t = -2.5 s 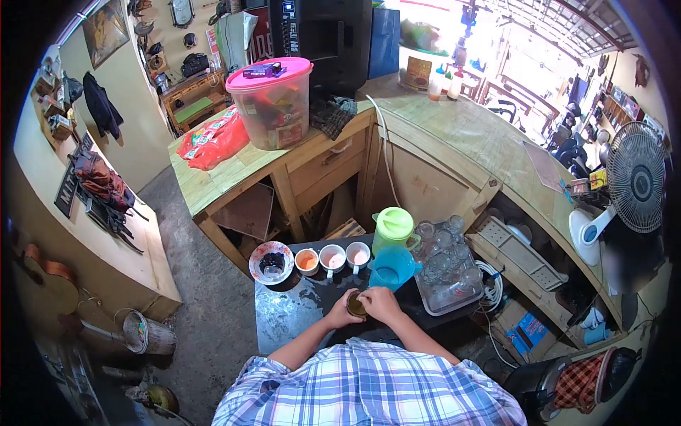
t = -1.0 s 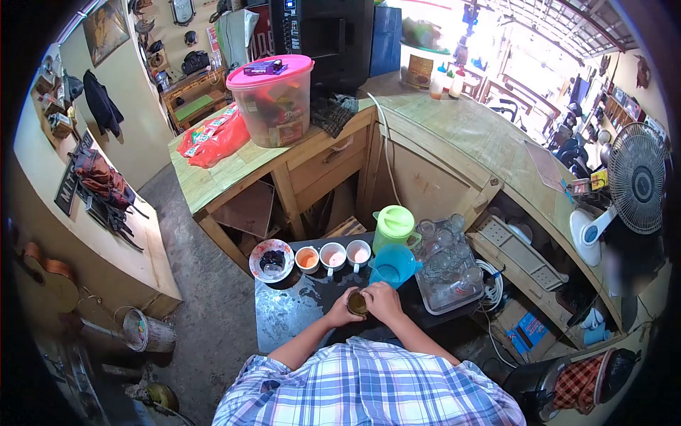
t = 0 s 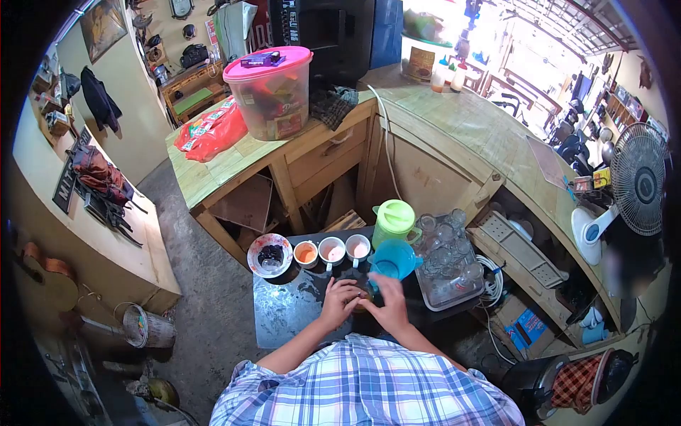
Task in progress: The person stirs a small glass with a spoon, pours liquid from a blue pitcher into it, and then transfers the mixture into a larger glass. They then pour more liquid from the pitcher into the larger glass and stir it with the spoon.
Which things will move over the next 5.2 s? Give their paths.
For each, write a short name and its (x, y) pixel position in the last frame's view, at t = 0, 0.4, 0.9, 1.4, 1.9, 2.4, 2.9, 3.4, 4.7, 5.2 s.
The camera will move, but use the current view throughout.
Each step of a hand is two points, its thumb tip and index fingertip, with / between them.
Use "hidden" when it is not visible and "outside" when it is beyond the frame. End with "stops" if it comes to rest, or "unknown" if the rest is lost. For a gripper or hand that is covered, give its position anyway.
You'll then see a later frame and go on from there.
clear glass of yellow drink: (360, 300) (362, 296) (357, 296) (347, 288) (346, 289) (348, 288) (351, 287) hidden (346, 290) (346, 290)
blue plastic pitcher: (394, 260) (391, 264) (389, 270) (377, 280) (376, 279) (383, 275) (398, 268) stops
left hand: (361, 300)/(364, 293) (359, 297)/(351, 295) (358, 311)/(347, 296) (352, 304)/(339, 290) (351, 304)/(339, 290) (353, 305)/(339, 290) (345, 291)/(348, 287) (356, 295)/(355, 289) (279, 259)/(266, 242) (272, 259)/(269, 255)
right hand: (363, 299)/(363, 285) (411, 252)/(409, 259) (409, 259)/(406, 253) (389, 273)/(393, 265) (388, 273)/(392, 265) (399, 264)/(401, 257) (421, 269)/(419, 272) (352, 295)/(349, 287) (348, 288)/(347, 286) (349, 286)/(346, 286)

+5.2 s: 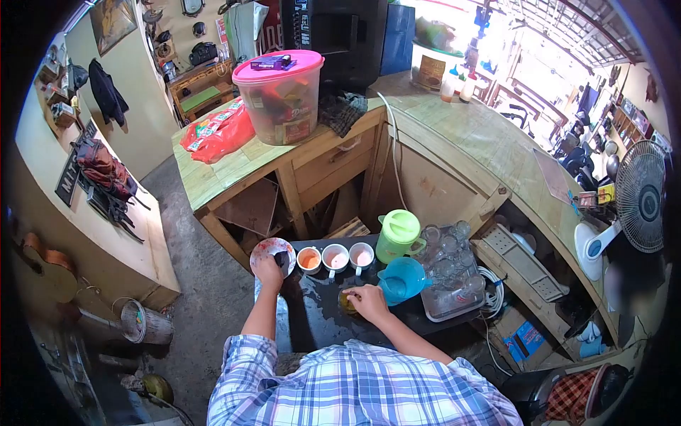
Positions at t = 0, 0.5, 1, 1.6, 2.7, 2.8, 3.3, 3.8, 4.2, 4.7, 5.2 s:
metal spoon: (350, 295) (350, 294) (358, 295) (376, 285) (370, 288) (370, 287) (370, 285) (377, 299) (380, 305) (375, 306) (373, 309)
plastic bag of dark syrup: (281, 259) (291, 268) (309, 287) (324, 288) (323, 288) (325, 290) (291, 268) (273, 264) stops
left hand: (275, 264)/(272, 260) (288, 271)/(285, 259) (321, 287)/(308, 274) (339, 299)/(327, 282) (331, 293)/(322, 280) (334, 296)/(326, 282) (294, 273)/(288, 264) (296, 276)/(289, 262) (323, 298)/(321, 296) (348, 315)/(341, 278) (348, 315)/(337, 282)
right hand: (352, 295)/(349, 295) (351, 295)/(350, 294) (358, 296)/(357, 294) (412, 281)/(396, 283) (409, 284)/(393, 284) (410, 283)/(393, 284) (406, 290)/(398, 287) (383, 321)/(377, 306) (394, 317)/(387, 307) (386, 318)/(378, 309) (387, 324)/(379, 315)

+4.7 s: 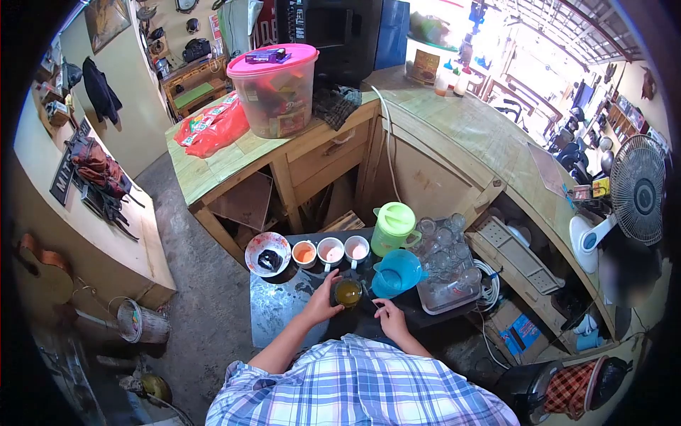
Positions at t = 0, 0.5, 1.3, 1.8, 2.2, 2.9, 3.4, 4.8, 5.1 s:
left hand: (344, 307)/(337, 270) (344, 308)/(333, 274) (346, 310)/(332, 276) (348, 311)/(335, 279) (346, 310)/(336, 272) (343, 309)/(324, 271) (329, 310)/(324, 290) (348, 310)/(326, 273) (349, 310)/(326, 275)

